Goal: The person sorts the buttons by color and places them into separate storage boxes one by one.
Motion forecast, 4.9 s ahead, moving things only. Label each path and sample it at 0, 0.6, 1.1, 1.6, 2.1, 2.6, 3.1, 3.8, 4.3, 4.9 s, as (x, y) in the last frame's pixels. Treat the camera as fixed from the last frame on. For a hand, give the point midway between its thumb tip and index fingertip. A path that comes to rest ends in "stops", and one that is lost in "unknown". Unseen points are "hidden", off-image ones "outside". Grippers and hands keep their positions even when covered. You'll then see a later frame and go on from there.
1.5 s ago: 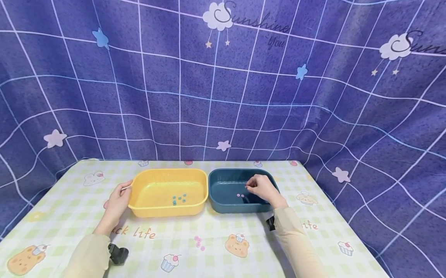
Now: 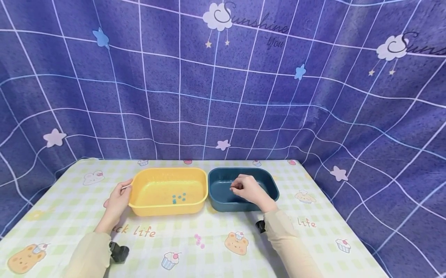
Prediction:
right hand: (226, 189) (216, 194) (209, 197) (203, 204) (196, 214) (192, 223) (193, 228) (195, 235) (196, 237) (193, 239)

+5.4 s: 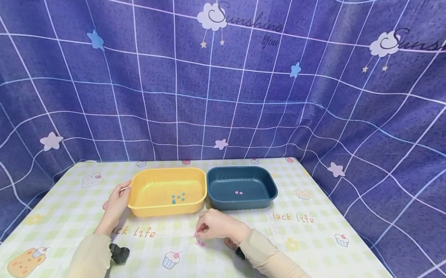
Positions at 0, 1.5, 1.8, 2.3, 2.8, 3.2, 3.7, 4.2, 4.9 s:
small pink button: (197, 234) (215, 193) (222, 188) (226, 186) (230, 186) (235, 186) (238, 185) (242, 185) (245, 185)
right hand: (193, 234) (210, 194) (216, 189) (221, 187) (225, 187) (229, 187) (234, 186) (237, 186) (240, 185)

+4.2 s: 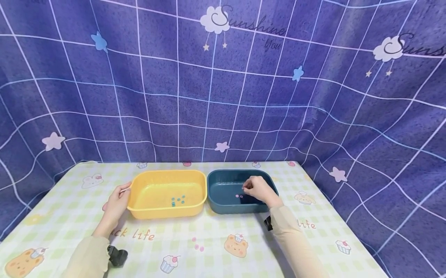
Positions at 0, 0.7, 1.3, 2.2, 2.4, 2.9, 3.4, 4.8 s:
right hand: (238, 189) (241, 188) (241, 188) (225, 190) (218, 193) (207, 198) (201, 207) (187, 230)

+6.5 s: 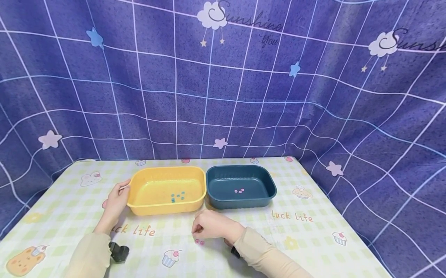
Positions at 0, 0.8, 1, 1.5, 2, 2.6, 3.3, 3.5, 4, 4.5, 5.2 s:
small pink button: (194, 234) (193, 223) (194, 216) (202, 203) (211, 192) (221, 187) (226, 187) (227, 188) (230, 188) stops
right hand: (190, 235) (189, 223) (190, 217) (197, 203) (206, 193) (216, 188) (221, 188) (223, 189) (226, 190) stops

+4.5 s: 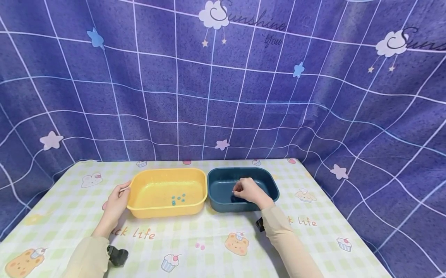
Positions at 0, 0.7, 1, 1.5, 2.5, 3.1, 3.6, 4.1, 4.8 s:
right hand: (228, 193) (228, 193) (227, 193) (225, 191) (208, 195) (198, 206) (193, 217) (187, 227) (188, 234)

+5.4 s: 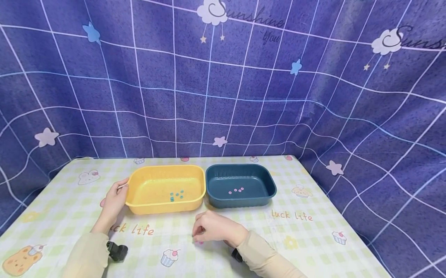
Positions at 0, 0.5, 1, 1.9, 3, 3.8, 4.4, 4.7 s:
small pink button: (195, 240) (195, 240) (196, 240) (197, 221) (217, 190) (233, 184) (236, 184) (237, 185)
right hand: (189, 239) (192, 240) (192, 241) (192, 222) (213, 191) (228, 184) (232, 185) (232, 186)

